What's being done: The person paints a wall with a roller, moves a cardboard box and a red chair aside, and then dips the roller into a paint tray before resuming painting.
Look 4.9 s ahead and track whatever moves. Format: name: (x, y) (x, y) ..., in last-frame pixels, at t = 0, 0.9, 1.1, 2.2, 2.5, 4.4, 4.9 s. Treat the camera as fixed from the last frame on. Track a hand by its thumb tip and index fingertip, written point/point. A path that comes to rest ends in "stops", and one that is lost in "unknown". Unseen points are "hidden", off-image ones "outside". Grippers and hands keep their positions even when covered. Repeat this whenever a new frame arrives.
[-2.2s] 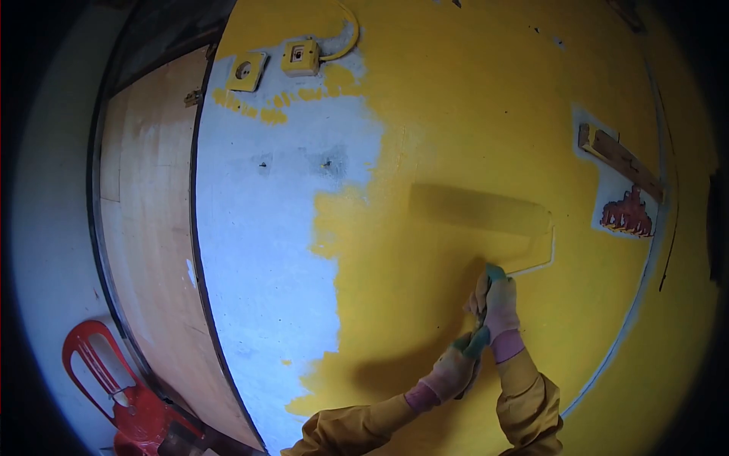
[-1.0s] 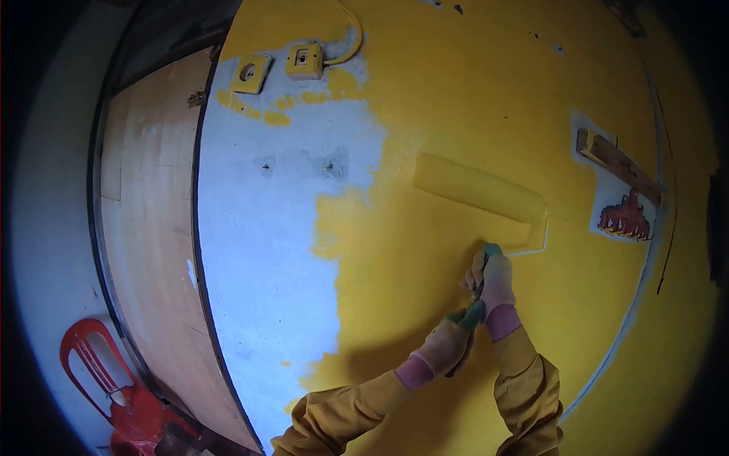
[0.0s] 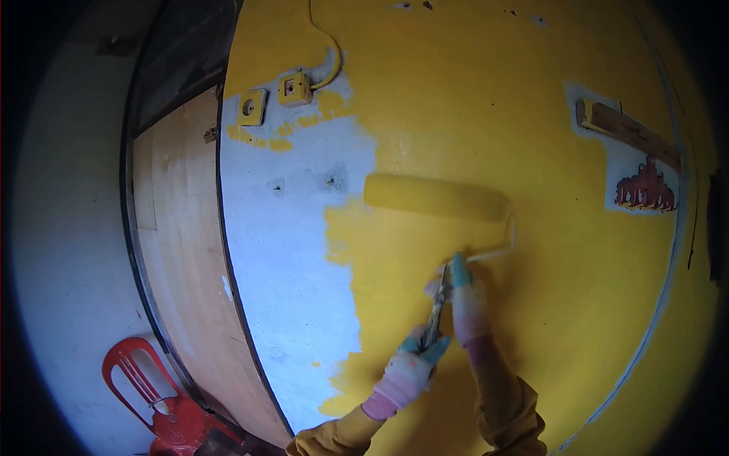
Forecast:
yellow paint roller: (437, 197) (436, 210) (436, 209) (377, 89) (391, 236) hidden (400, 251)
left hand: (443, 344)/(438, 342) (459, 342)/(451, 336) (462, 327)/(461, 317) (288, 401)/(303, 409) (301, 430)/(313, 439) unknown
right hand: (461, 262)/(442, 281) (462, 376)/(469, 349) (456, 357)/(463, 332) (419, 213)/(424, 179) (403, 348)/(415, 323) unknown

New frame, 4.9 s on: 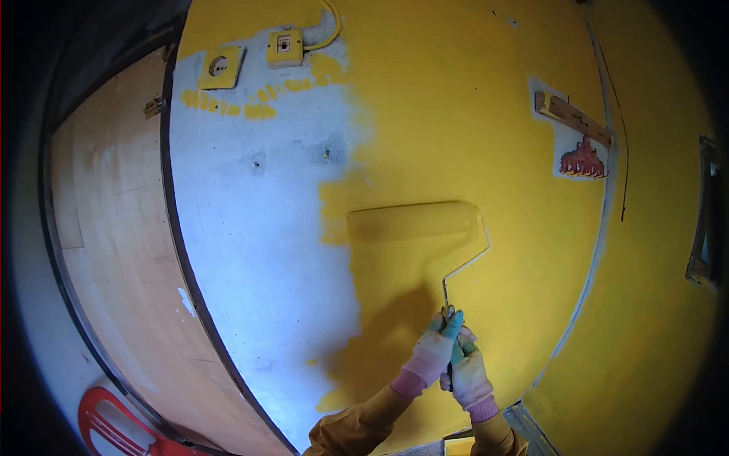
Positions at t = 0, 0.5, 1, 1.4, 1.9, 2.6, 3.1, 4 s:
yellow paint roller: (412, 221) (415, 178) (418, 183) (417, 189) (426, 171) (428, 160) (419, 100) (415, 73)
left hand: (458, 314)/(459, 321) (468, 253)/(458, 270) (479, 255)/(469, 271) (479, 258)/(469, 273) (491, 258)/(482, 277) (498, 240)/(486, 262) (481, 193)/(467, 206) (469, 155)/(458, 172)
right hand: (450, 338)/(443, 342) (447, 298)/(447, 289) (462, 297)/(464, 292) (463, 300)/(466, 290) (475, 305)/(475, 296) (480, 288)/(483, 279) (459, 238)/(466, 226) (449, 206)/(454, 189)

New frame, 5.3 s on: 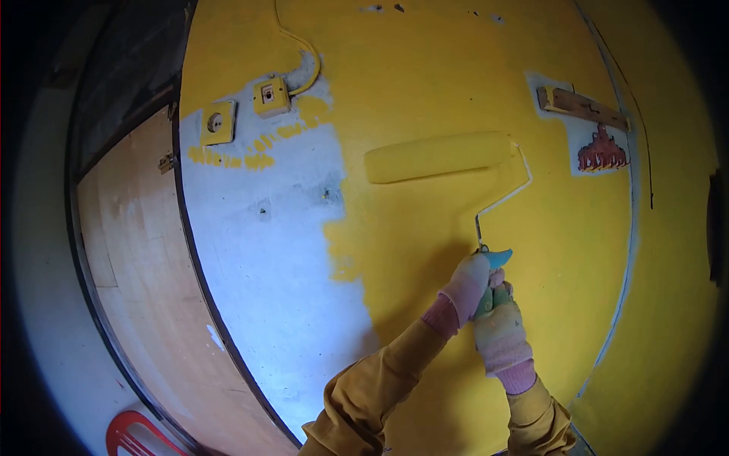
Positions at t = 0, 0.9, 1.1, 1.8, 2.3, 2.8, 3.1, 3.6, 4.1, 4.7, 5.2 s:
yellow paint roller: (440, 157) (443, 189) (448, 140) (449, 156) (451, 144) (443, 161) (403, 143) (421, 243) (407, 201) (422, 305) (434, 312)
left hand: (505, 249)/(490, 263) (504, 281)/(492, 294) (511, 236)/(503, 243) (519, 240)/(513, 245) (513, 240)/(509, 244) (509, 266)/(501, 269) (467, 230)/(470, 230) (473, 319)/(473, 332) (392, 426)/(407, 432) outside outside
right hand: (482, 295)/(485, 283) (482, 318)/(487, 297) (493, 271)/(496, 260) (503, 269)/(508, 258) (495, 273)/(498, 266) (487, 299)/(492, 284) (462, 277)/(466, 250) (460, 352)/(462, 338) (447, 332)/(452, 317) (439, 395)/(439, 398) (449, 389)/(451, 399)

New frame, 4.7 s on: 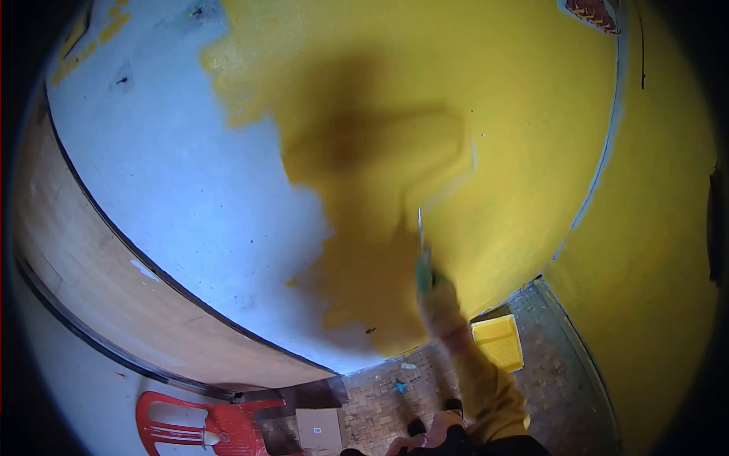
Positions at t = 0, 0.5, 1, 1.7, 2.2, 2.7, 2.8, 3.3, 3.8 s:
yellow paint roller: (374, 142) (391, 153) (405, 301) (418, 320) (429, 340) (452, 343) (469, 341) (497, 341) (493, 333)
left hand: (358, 440)/(365, 448) (371, 436)/(376, 442) (385, 417)/(386, 421) (425, 384)/(423, 385) (449, 366)/(448, 369) (473, 370)/(474, 371) (483, 371)/(485, 372) (506, 365)/(509, 368) (491, 378)/(495, 377)
right hand: (419, 268)/(419, 270) (429, 255)/(432, 267) (430, 351)/(433, 357) (442, 352)/(445, 356) (448, 369)/(449, 371) (466, 379)/(467, 375) (479, 380)/(479, 376) (504, 370)/(502, 374) (503, 358)/(502, 365)

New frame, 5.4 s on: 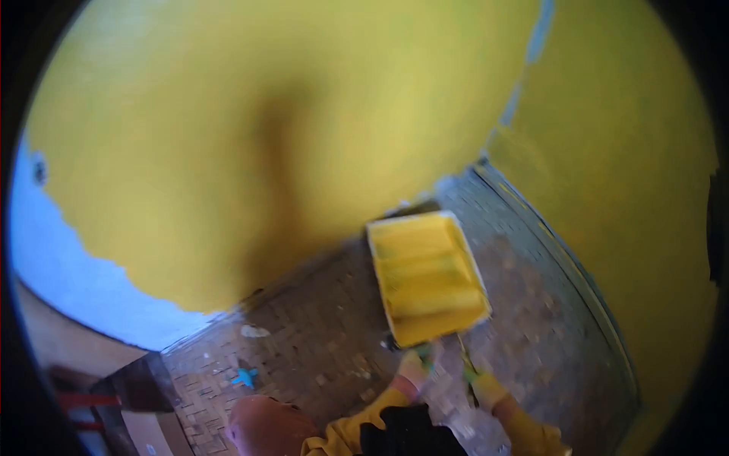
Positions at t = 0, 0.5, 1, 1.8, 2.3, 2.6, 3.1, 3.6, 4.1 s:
yellow paint roller: (435, 306) (351, 282) (210, 230) (158, 323) (37, 231) (57, 254) (71, 266) (63, 275) (82, 282)

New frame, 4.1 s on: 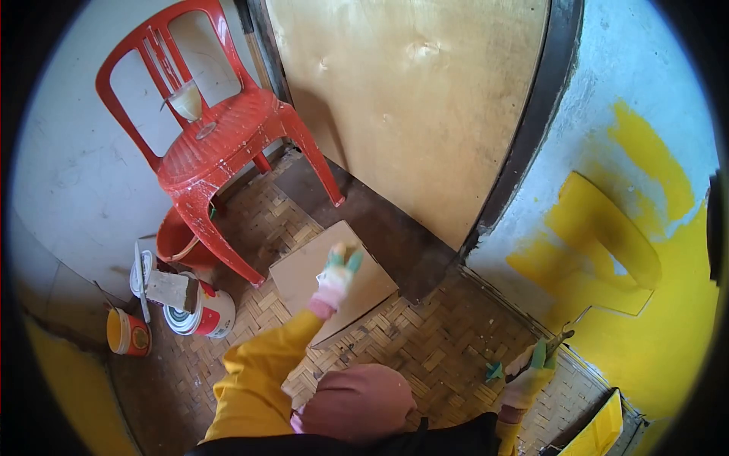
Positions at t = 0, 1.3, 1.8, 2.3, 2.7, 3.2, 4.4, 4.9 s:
yellow paint roller: (609, 228) (596, 355) hidden hidden hidden hidden hidden hidden
cardboard box: (325, 282) (325, 282) (325, 282) (325, 282) (325, 282) (324, 284) (225, 383) (177, 356)
left hand: (364, 260)/(360, 250) (374, 333)/(378, 338) unknown
right hand: (542, 343)/(539, 346) (511, 413)/(509, 413) unknown

